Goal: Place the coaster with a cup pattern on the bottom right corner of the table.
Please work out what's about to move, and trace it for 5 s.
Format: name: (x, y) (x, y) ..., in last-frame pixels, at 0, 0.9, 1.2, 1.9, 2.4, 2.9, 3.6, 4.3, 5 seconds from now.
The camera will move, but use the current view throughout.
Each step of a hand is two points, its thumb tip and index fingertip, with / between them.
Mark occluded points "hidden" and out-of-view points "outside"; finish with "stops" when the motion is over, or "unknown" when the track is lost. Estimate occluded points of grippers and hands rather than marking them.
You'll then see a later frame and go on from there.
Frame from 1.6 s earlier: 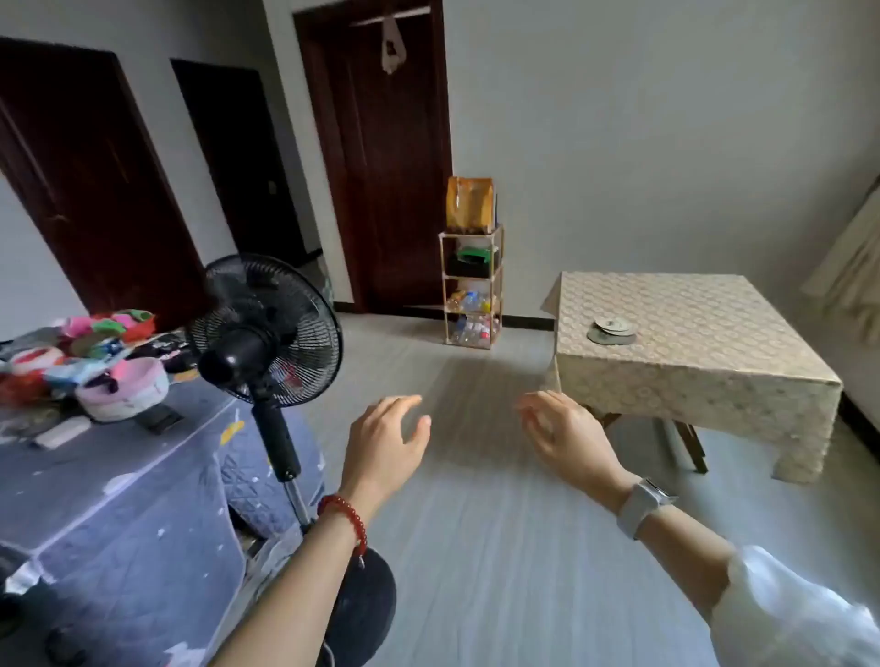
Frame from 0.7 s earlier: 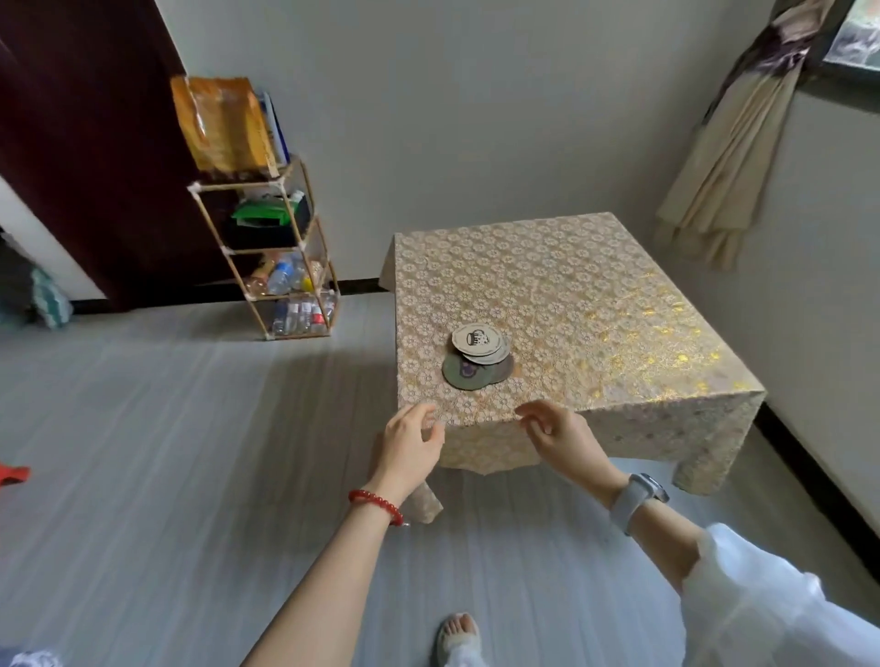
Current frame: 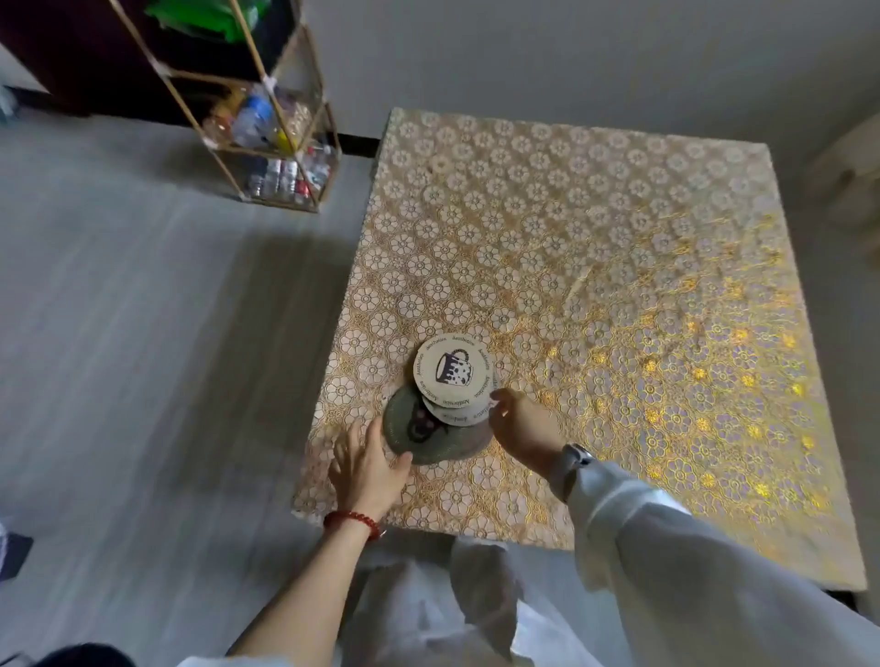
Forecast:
cream coaster with mug pattern: (452, 369) (488, 390) (574, 468) (568, 487) (564, 484) (567, 474) stops
left hand: (414, 450)/(379, 413) (428, 472)/(377, 429) (494, 478)/(468, 432) (565, 516)/(532, 461) (553, 534)/(520, 463) (529, 492)/(524, 442) (548, 512)/(527, 439) stops
right hand: (496, 404)/(490, 394) (523, 399)/(523, 371) (613, 449)/(607, 437) (620, 499)/(616, 493) (607, 497)/(598, 454) (616, 503)/(612, 472) (605, 512)/(616, 467) stops

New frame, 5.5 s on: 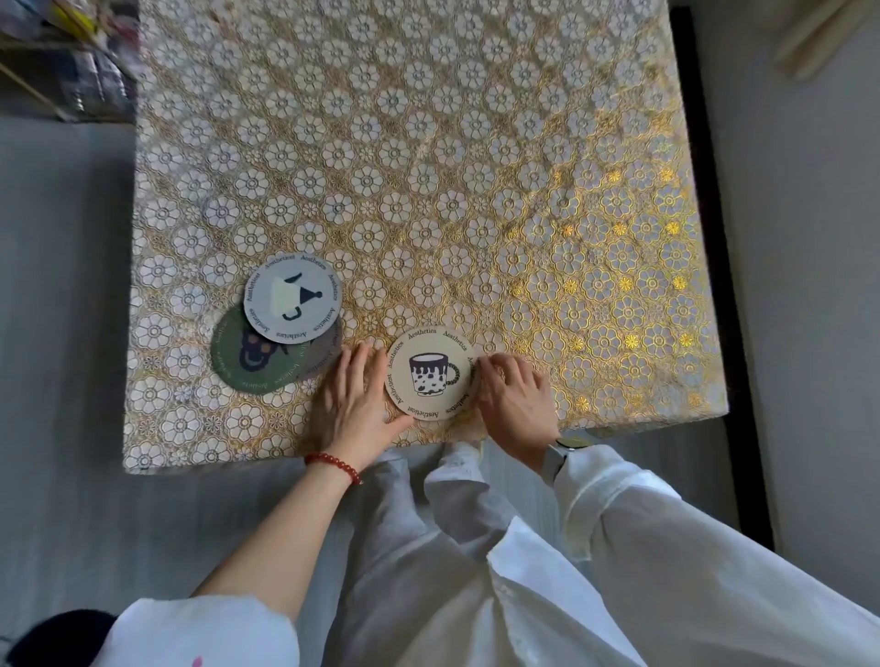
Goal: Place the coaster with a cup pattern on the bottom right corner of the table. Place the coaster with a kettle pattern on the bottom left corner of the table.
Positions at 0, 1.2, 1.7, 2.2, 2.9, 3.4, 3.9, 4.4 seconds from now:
grey coaster with kettle pattern: (291, 297) (287, 295) (90, 314) outside (48, 124) (190, 149) (210, 165) (209, 164)
left hand: (415, 412)/(379, 341) (209, 416)/(181, 353) (63, 370)/(75, 355) outside outside (112, 85)/(157, 73) (154, 132)/(219, 108) (161, 139)/(226, 115)
right hand: (482, 393)/(483, 353) (298, 328)/(311, 315) (91, 292)/(86, 280) outside (41, 109)/(55, 99) (175, 158)/(220, 158) (175, 180)/(213, 189) (165, 181)/(204, 190)

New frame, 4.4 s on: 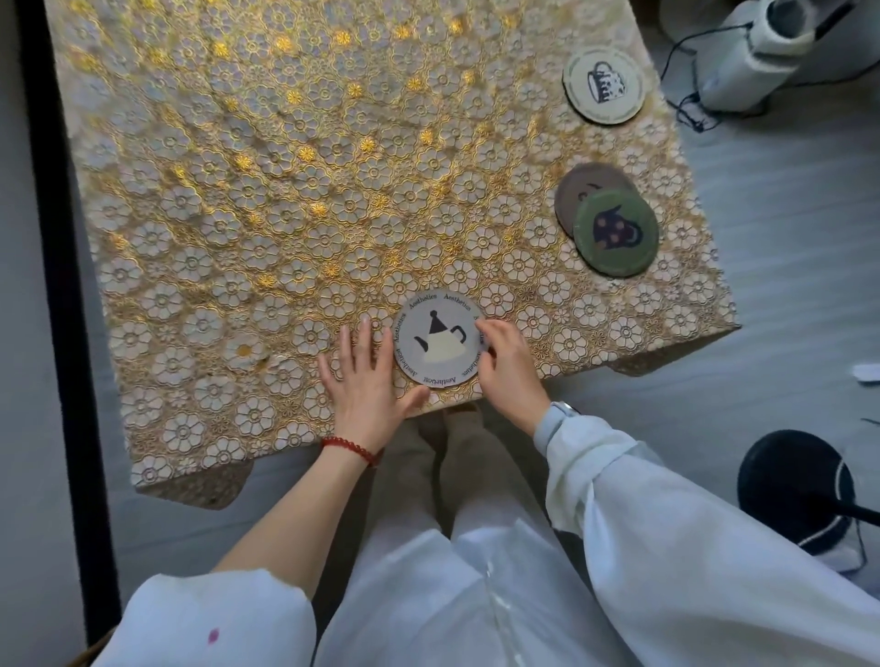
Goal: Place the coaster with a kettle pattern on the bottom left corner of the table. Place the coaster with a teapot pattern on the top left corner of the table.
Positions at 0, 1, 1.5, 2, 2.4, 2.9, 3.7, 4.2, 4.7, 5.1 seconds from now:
green coaster with teapot pattern: (616, 232) (616, 232) (616, 232) (613, 233) (619, 224) (319, 232) outside outside (114, 116) (157, 143)
left hand: (429, 383)/(386, 323) (426, 380)/(384, 323) (431, 349)/(393, 295) (519, 288)/(487, 226) (518, 284)/(488, 225) (270, 284)/(244, 246) outside outside (52, 72)/(91, 50) (119, 102)/(175, 89)
right hand: (486, 351)/(479, 320) (484, 366)/(474, 339) (523, 335)/(511, 311) (605, 251)/(652, 211) (640, 230)/(663, 176) (358, 234)/(324, 200) outside outside (158, 126)/(201, 112) (169, 171)/(226, 171)

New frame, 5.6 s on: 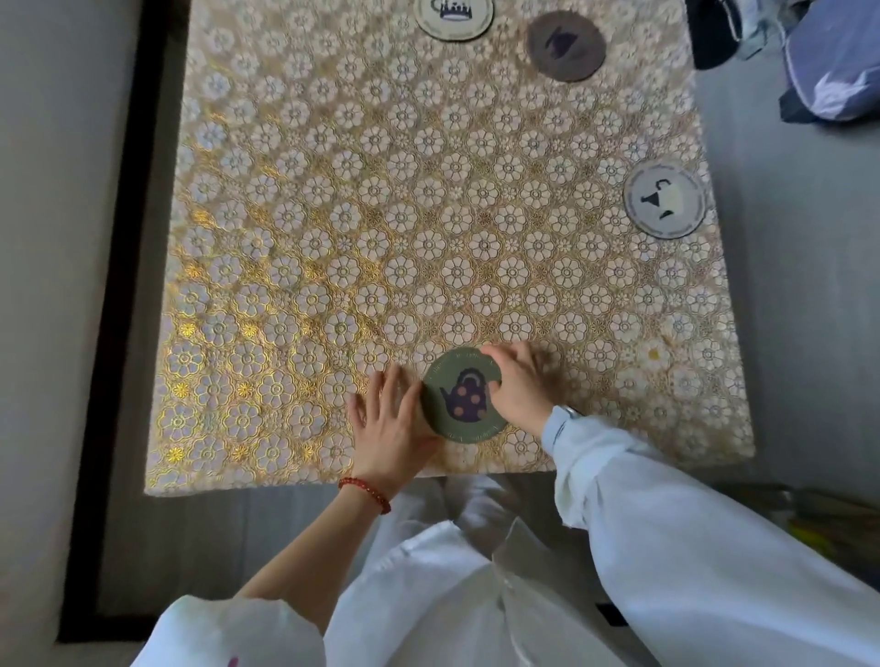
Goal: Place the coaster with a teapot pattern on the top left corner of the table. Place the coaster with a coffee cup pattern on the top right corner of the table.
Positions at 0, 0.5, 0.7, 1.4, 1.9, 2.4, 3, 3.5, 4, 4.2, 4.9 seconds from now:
green coaster with teapot pattern: (466, 395) (460, 405) stops
brown coaster with coffee cup pattern: (565, 45) (565, 45) (565, 45) (565, 45) (565, 45) (565, 45) (567, 45) (547, 15) (331, 257) (173, 396) outside
left hand: (438, 434)/(417, 374) (437, 446)/(413, 378) (438, 448)/(412, 383) (437, 460)/(409, 398) (439, 442)/(412, 392) (472, 212)/(459, 178) (507, 135)/(484, 100) (493, 147)/(474, 112) (249, 319)/(245, 300) (47, 451)/(63, 428) outside
right hand: (497, 382)/(481, 346) (488, 398)/(471, 356) (488, 402)/(471, 355) (486, 405)/(468, 361) (488, 393)/(473, 364) (556, 217)/(544, 197) (563, 67)/(599, 64) (565, 34)/outside (340, 239)/(331, 228) (185, 362)/(177, 351) (9, 266)/outside

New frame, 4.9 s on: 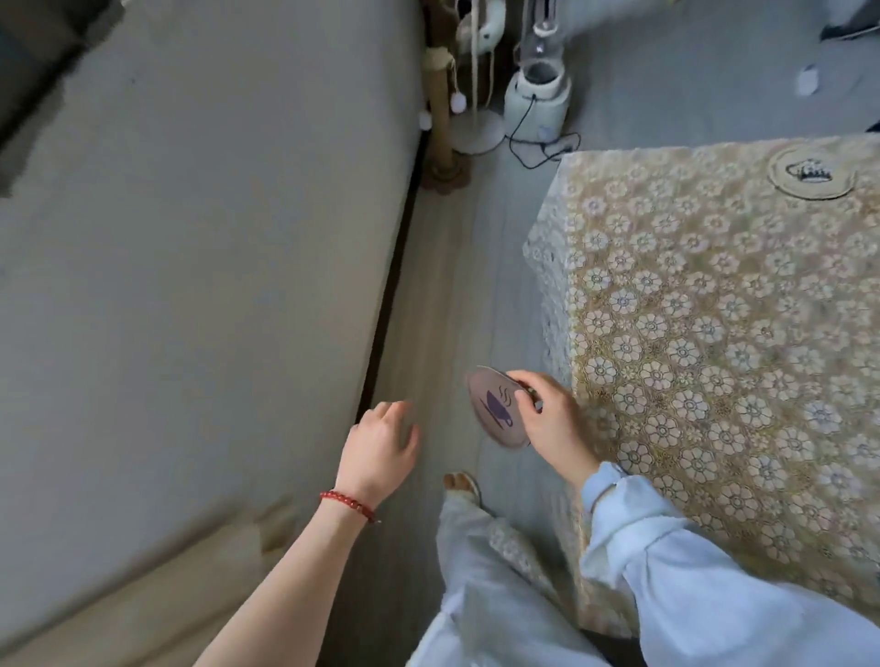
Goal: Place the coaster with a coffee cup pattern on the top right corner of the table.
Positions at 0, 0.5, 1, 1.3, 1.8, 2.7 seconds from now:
brown coaster with coffee cup pattern: (499, 406) (647, 292) (651, 316) (648, 325) (642, 323) (633, 327)
left hand: (412, 422)/(406, 409) (556, 287)/(564, 278) (602, 285)/(621, 280) (601, 306)/(643, 294) (598, 320)/(649, 304) (583, 319)/(638, 305)
right hand: (521, 393)/(508, 375) (688, 300)/(681, 283) (663, 363)/(673, 347) (634, 370)/(677, 374) (629, 368)/(669, 368) (624, 363)/(641, 369)

